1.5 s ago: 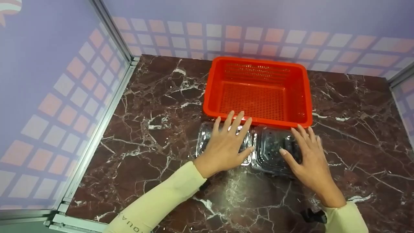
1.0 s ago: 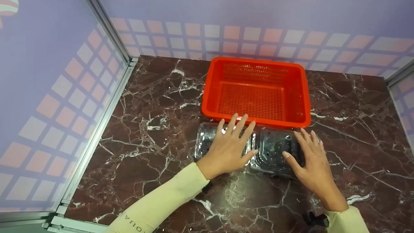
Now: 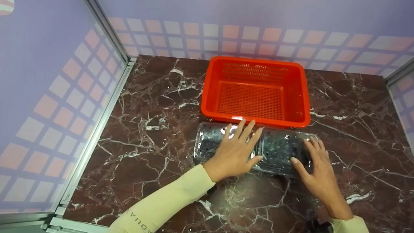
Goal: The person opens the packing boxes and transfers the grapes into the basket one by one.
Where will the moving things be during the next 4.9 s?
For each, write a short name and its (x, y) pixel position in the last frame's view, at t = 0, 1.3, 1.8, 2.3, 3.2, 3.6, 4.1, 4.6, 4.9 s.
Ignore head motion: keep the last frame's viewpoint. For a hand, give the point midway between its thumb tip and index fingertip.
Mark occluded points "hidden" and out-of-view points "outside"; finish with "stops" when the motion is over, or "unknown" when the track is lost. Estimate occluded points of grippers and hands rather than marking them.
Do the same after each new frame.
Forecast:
right hand: (295, 147) (302, 155) (304, 158) (304, 159) (305, 161) (305, 160) (314, 159) stops

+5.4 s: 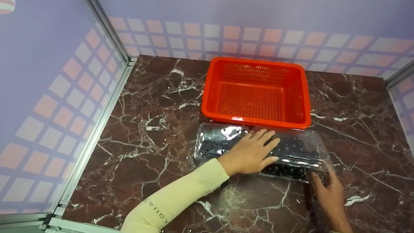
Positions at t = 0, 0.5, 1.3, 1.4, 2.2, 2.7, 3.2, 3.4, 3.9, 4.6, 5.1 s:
clear plastic clamshell box: (288, 155) (288, 155) (288, 156) (289, 157) (289, 159) (290, 160) (290, 161) (291, 161) stops
left hand: (277, 145) (277, 143) (279, 138) (280, 138) (282, 133) (286, 139) (286, 138) (286, 137) (285, 136) (286, 131) (285, 126)
right hand: (315, 163) (315, 164) (315, 165) (316, 165) (316, 168) (317, 170) (318, 173) (318, 173) (319, 176) (320, 179) (320, 181)

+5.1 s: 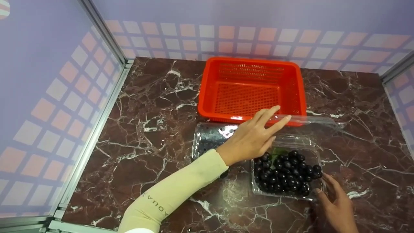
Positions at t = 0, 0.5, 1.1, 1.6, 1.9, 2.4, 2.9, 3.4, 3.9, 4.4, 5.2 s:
left hand: (280, 124) (279, 123) (278, 122) (282, 128) (284, 133) (286, 143) (287, 152) (290, 162) (288, 168) (289, 173) (285, 175)

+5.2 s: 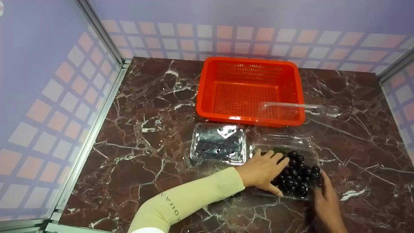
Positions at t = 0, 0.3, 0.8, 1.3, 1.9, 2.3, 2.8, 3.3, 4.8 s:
bunch of black grapes: (286, 174) (286, 174) (286, 174) (287, 173) (288, 174) (290, 174) (294, 171) (295, 170) (301, 157)
left hand: (284, 175) (284, 173) (282, 174) (280, 173) (278, 174) (280, 174) (286, 168) (288, 167) (292, 154)

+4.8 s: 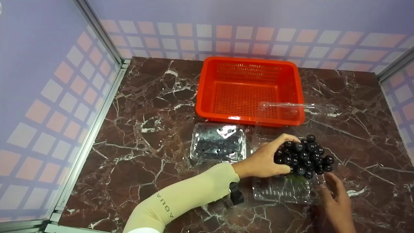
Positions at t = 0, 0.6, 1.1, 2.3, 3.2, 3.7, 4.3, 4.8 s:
bunch of black grapes: (301, 157) (301, 150) (295, 144) (277, 128) (257, 111) (248, 103) (242, 97) (238, 94)
left hand: (292, 154) (290, 147) (283, 142) (262, 127) (238, 111) (229, 104) (226, 97) (223, 92)
right hand: (322, 175) (330, 166) (325, 161) (308, 151) (298, 149) (294, 150) (291, 151) (290, 152)

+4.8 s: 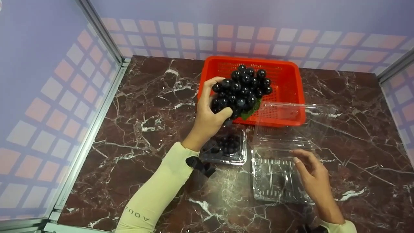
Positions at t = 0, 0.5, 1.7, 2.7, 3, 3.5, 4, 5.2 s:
bunch of black grapes: (241, 93) (239, 91) (234, 86) (233, 85) (233, 87) (234, 90) (236, 95) (236, 99)
left hand: (225, 92) (226, 90) (227, 83) (229, 82) (229, 84) (231, 88) (234, 96) (236, 104)
right hand: (291, 152) (289, 152) (277, 152) (273, 152) (273, 152) (272, 153) (272, 153) (263, 151)

